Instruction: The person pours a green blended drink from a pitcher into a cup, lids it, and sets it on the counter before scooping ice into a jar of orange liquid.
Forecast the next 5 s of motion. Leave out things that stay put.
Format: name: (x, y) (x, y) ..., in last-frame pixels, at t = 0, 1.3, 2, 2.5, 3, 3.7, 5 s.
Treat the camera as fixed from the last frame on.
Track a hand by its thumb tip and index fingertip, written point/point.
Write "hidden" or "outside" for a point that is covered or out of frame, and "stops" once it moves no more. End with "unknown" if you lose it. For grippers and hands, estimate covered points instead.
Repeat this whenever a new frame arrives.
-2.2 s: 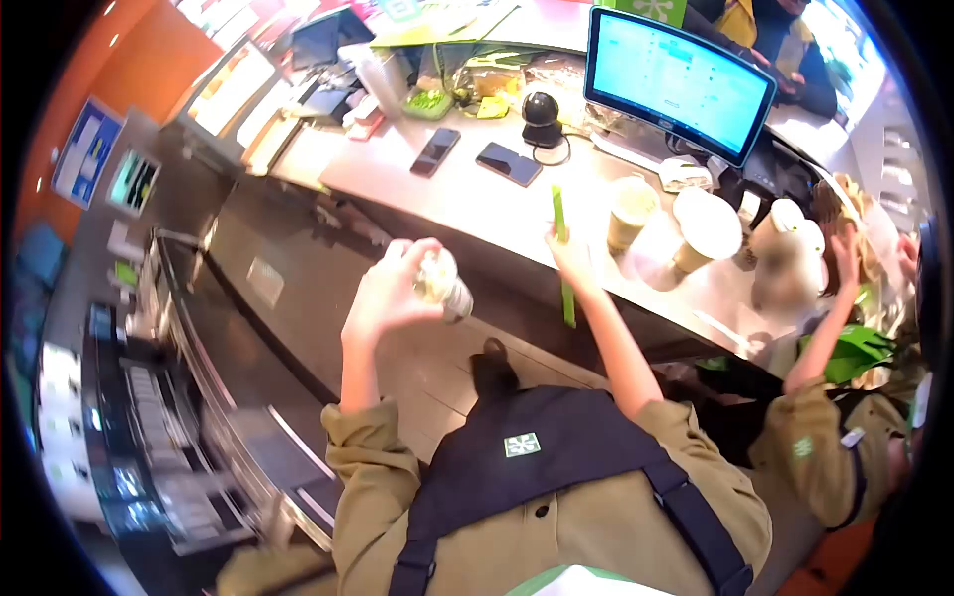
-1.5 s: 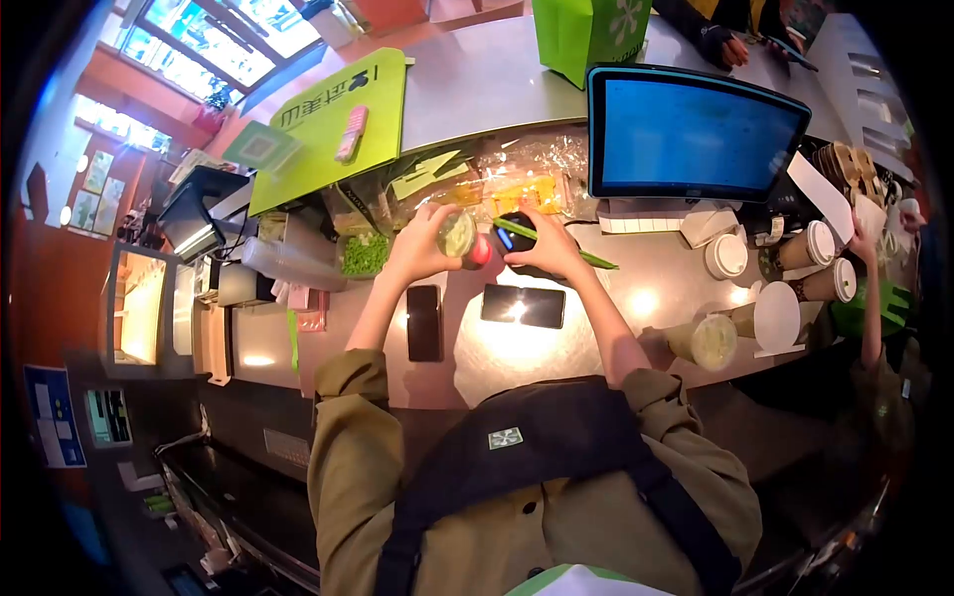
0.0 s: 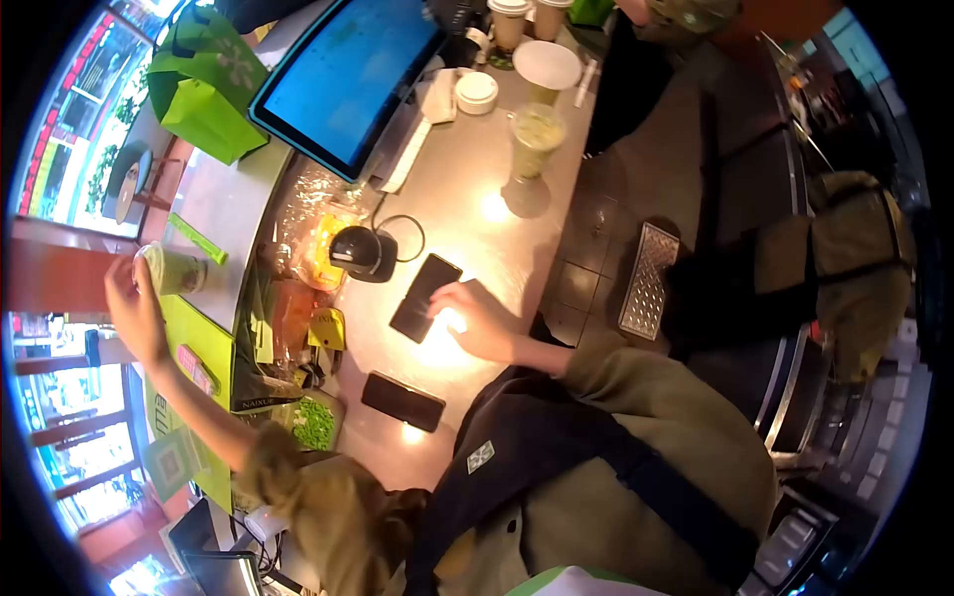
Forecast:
clear cup of green blended drink: (534, 143) (522, 130) (535, 117) stops
white plastic cup lid: hidden hidden (469, 80) (493, 22) (626, 33) (638, 63) (541, 51)
white plastic cup lid: hidden hidden (456, 96) (462, 54) (606, 71) (626, 90) hidden
left hand: (143, 260)/(126, 261) (533, 162)/(491, 145) (488, 99)/(486, 67) (503, 14)/(489, 11) (617, 28)/(590, 20) (663, 63)/(663, 69) (554, 75)/(551, 78)
right hand: (444, 323)/(431, 316) (612, 89)/(601, 57) (577, 76)/(554, 35) (603, 4)/outside (659, 6)/(593, 23) (664, 46)/(614, 62) (562, 56)/(524, 33)

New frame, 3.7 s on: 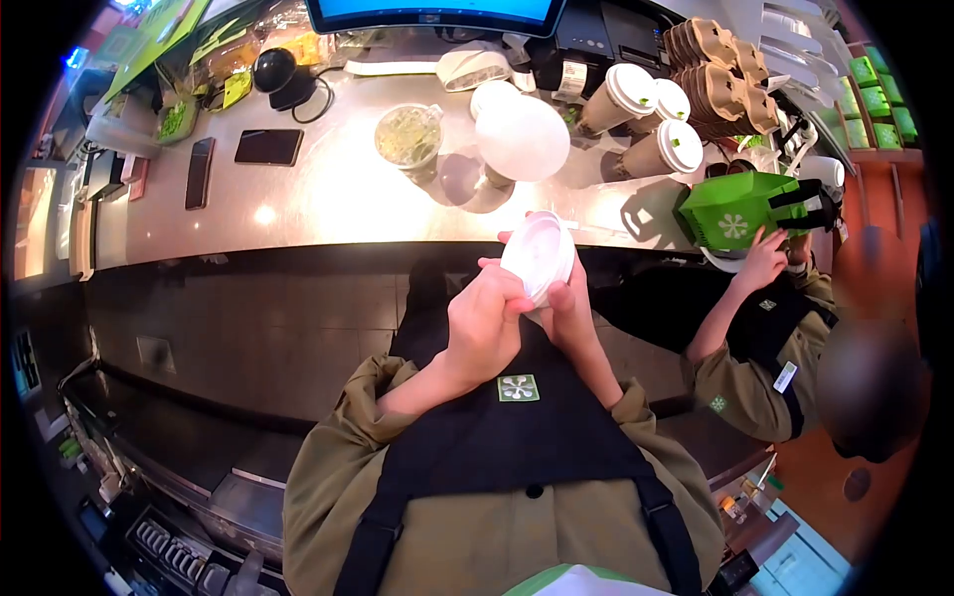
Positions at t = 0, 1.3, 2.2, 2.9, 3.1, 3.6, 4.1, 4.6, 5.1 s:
tall cup of green drink: (513, 153) (512, 149) (519, 173) (527, 155) (518, 131) (534, 133) stops
white plastic cup lid: (540, 256) (535, 128) (526, 159) (542, 138) (514, 106) (547, 119) stops
white plastic cup lid: (532, 264) hidden (324, 201) stops
round translucent paper sheet: hidden hidden hidden hidden hidden hidden (782, 146) (836, 159) (457, 131)
left hand: (533, 292)/(520, 294) (491, 152)/(492, 151) (507, 164)/(501, 145) (490, 212)/(484, 187) (379, 235)/(376, 228) (546, 265)/(541, 260) (608, 279)/(602, 277) (573, 276)/(565, 275) (426, 193)/(385, 146)
right hand: (559, 285)/(529, 218) (529, 152)/(532, 88) (511, 179)/(518, 122) (522, 145)/(552, 107) (512, 135)/(557, 102) (799, 174)/(800, 167) (791, 152)/(790, 150) (843, 171)/(838, 172) (459, 131)/(459, 133)

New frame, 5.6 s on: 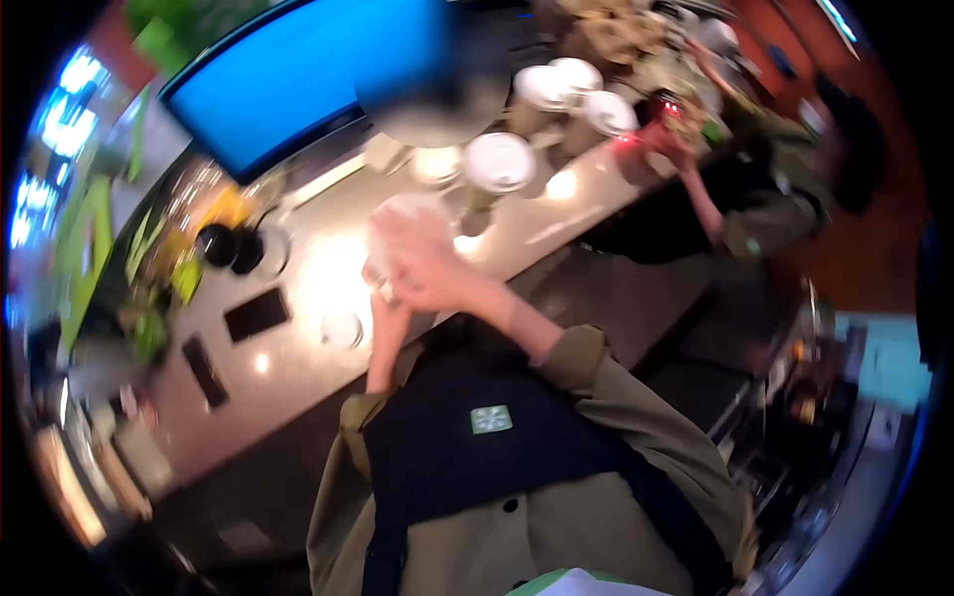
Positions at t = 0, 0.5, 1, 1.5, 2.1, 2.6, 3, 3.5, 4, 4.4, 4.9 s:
white plastic cup lid: (340, 329) (375, 341) (417, 353) (576, 335) (406, 239) (401, 254) hidden hidden hidden hidden hidden
left hand: (418, 283)/(381, 253) (367, 326)/(337, 297) (467, 381)/(467, 344) (623, 317)/(632, 302) (357, 259)/(366, 259) (371, 256)/(371, 250) (375, 243)/(382, 222) (559, 331)/(566, 321) (550, 330)/(552, 318) (527, 589)/(526, 585) outside
right hand: (393, 280)/(400, 268) (383, 307)/(374, 262) (460, 343)/(433, 348) (626, 340)/(589, 325) (397, 288)/(376, 214) (390, 283)/(374, 221) (389, 280)/(373, 239) (446, 269)/(451, 227) (511, 389)/(547, 384) (514, 594)/(526, 594) outside

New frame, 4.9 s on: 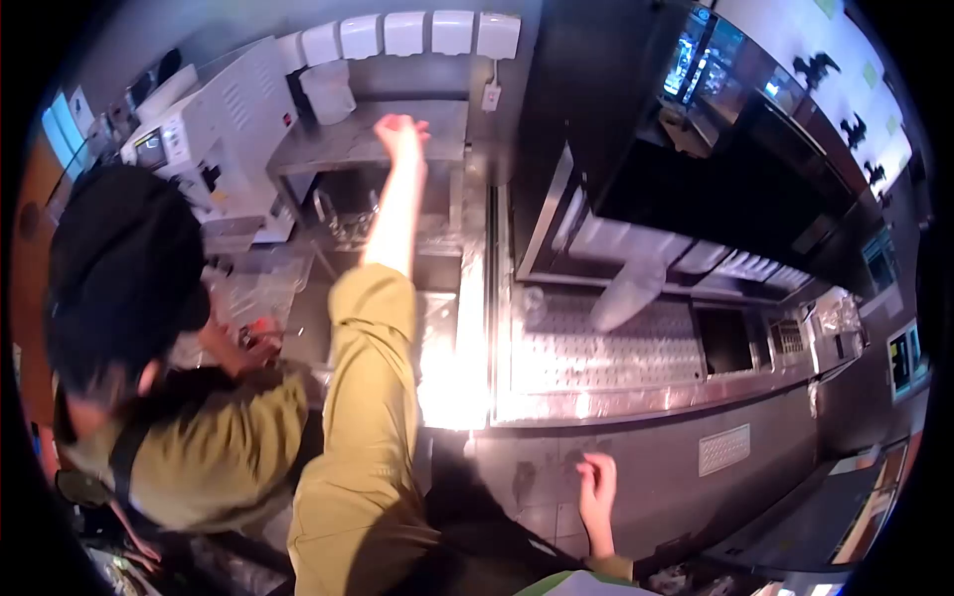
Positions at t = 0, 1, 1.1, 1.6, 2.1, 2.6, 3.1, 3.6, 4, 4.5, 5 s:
white plastic measuring pitcher: (328, 89) (412, 233) (432, 401) outside (95, 418) (101, 301) (93, 287) stops
left hand: (404, 119)/(392, 117) (399, 319)/(408, 305) (420, 451)/(429, 439) outside (98, 418)/(100, 418) (100, 304)/(102, 306) (91, 297)/(92, 301) (87, 285)/(93, 285) (87, 307)/(89, 308) (86, 299)/(83, 299) (81, 295)/(76, 286)
right hand: (587, 471)/(588, 463) (588, 480)/(584, 479) (567, 501)/(563, 501) (376, 567)/(374, 568) (199, 525)/(202, 526) (128, 384)/(129, 383) (91, 323)/(92, 322) (62, 274)/(58, 264) (68, 287)/(66, 282) (77, 319)/(78, 323) (85, 297)/(89, 283)

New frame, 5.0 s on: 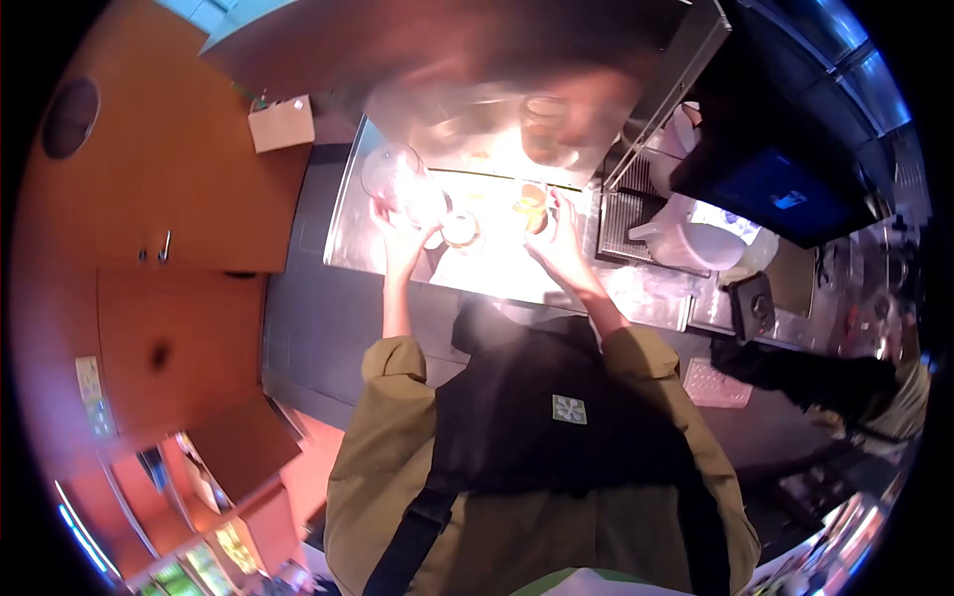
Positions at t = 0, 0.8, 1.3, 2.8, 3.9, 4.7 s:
tall clear plastic shaker cup: (402, 185) (452, 189) (490, 212) (485, 196) (492, 189) (505, 194)
small jar of orange liquid: (532, 207) (535, 246) stops
left hand: (437, 222)/(376, 194) (426, 218)/(435, 149) (454, 230)/(493, 178) (453, 215)/(510, 177) (466, 207)/(534, 194) (484, 209)/(547, 205)
right hand: (528, 236)/(552, 193) (512, 257)/(553, 235) (518, 264)/(556, 238) stops

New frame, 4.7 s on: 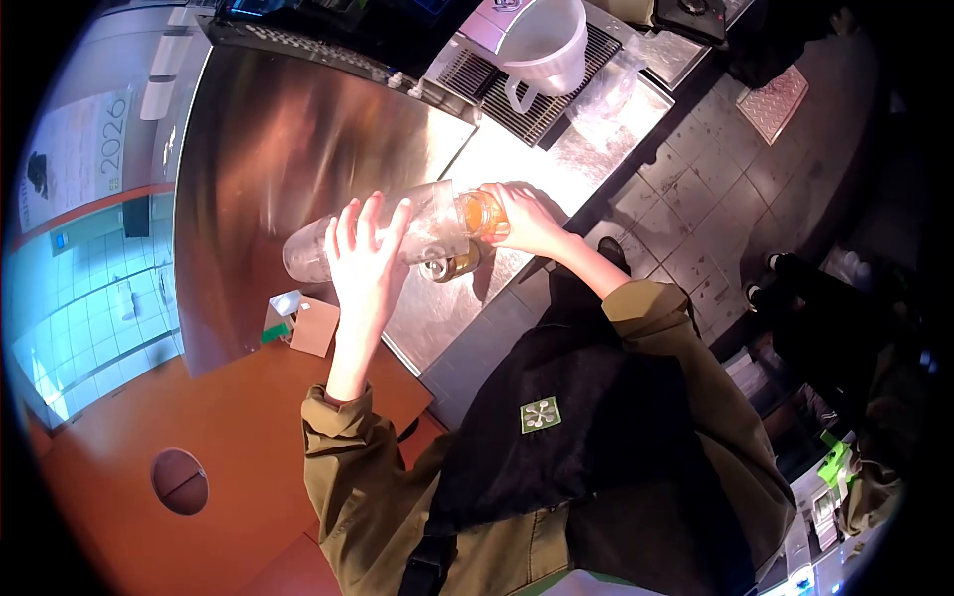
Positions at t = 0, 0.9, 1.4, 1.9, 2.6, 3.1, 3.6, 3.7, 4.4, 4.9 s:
gold drink can: (450, 262) (450, 262) (450, 262) (450, 262) (483, 293) (752, 253) (860, 202) (859, 186) (801, 52) (681, 151)
tall clear plastic shaker cup: (379, 235) (390, 244) (373, 304) (365, 302) (377, 327) (671, 233) outside outside hidden hidden
left hand: (392, 254)/(406, 202) (404, 266)/(370, 210) (402, 298)/(350, 311) (406, 302)/(352, 298) (417, 325)/(358, 314) (689, 271)/(662, 176) outside outside outside (509, 197)/(455, 235)
right hand: (486, 240)/(483, 189) (486, 238)/(479, 187) (480, 237)/(477, 192) (503, 264)/(512, 229) (469, 317)/(465, 273) (741, 270)/(776, 247) (862, 205)/(879, 197) (859, 185)/(878, 177) (809, 66)/(812, 40) (697, 176)/(683, 118)

